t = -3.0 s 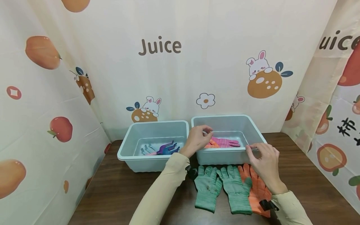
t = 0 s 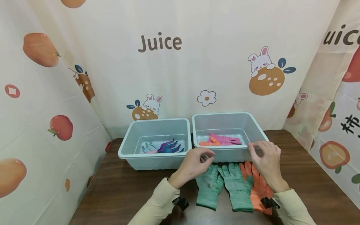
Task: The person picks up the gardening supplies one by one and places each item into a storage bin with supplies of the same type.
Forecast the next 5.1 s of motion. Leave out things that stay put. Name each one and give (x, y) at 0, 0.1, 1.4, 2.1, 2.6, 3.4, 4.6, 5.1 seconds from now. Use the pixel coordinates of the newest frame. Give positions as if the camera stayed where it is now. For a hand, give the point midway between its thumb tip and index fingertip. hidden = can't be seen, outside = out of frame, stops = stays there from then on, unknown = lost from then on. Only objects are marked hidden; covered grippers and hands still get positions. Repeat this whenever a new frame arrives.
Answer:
green work glove: (209, 186) (209, 186) (209, 186) (209, 186) (209, 186) (212, 189) (212, 190) (214, 192)
left hand: (215, 159) (215, 160) (211, 176) (212, 180) (211, 184) (211, 187) (208, 186) (211, 187)

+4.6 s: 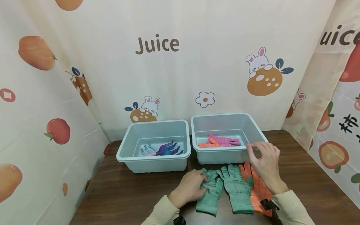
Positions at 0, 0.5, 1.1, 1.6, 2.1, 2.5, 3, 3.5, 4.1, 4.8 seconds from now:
green work glove: (212, 192) (213, 194) (214, 195) (214, 193) (215, 190) (215, 187) (216, 186) (217, 185) (219, 182) (221, 179)
left hand: (208, 188) (210, 189) (211, 188) (211, 186) (212, 184) (211, 182) (212, 181) (212, 180) (213, 177) (213, 173)

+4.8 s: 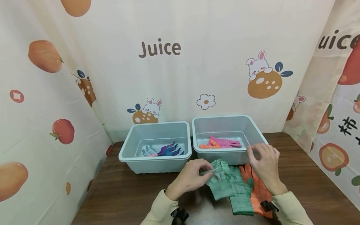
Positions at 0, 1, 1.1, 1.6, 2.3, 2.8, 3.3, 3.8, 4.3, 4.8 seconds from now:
green work glove: (220, 179) (222, 174) (222, 174) (223, 171) (221, 162) (219, 154) (218, 150) (216, 145) (217, 142) (216, 140)
left hand: (214, 174) (215, 169) (215, 168) (217, 165) (214, 156) (212, 150) (210, 145) (208, 141) (208, 137) (208, 135)

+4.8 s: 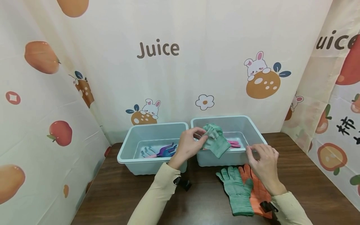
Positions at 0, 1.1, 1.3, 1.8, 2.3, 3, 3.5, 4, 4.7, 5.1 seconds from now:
green work glove: (215, 141) (216, 138) (217, 137) (215, 134) (214, 133) (217, 133) (211, 145) stops
left hand: (207, 136) (208, 132) (209, 131) (209, 129) (210, 129) (213, 130) (213, 131) (218, 136) (221, 144) (221, 148)

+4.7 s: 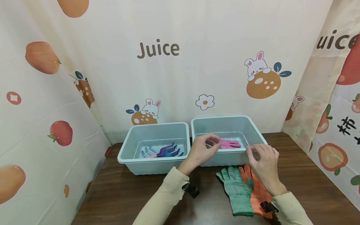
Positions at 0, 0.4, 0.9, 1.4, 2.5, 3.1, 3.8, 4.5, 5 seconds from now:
left hand: (221, 144) (221, 149) (224, 156) (223, 159) (229, 171) (233, 181) (234, 186) (235, 189) (236, 192)

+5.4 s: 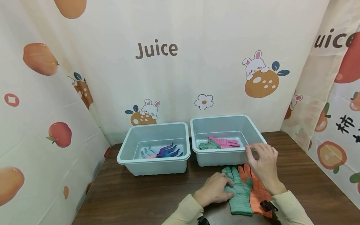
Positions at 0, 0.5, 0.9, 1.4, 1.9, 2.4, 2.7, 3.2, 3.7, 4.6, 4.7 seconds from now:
green work glove: (238, 190) (237, 193) (238, 193) (238, 190) (239, 189) (238, 187) (239, 186) (240, 185) (241, 183) (239, 178) (239, 178)
left hand: (236, 193) (234, 192) (234, 190) (234, 187) (234, 185) (234, 183) (235, 182) (236, 180) (236, 179) (234, 175) (233, 174)

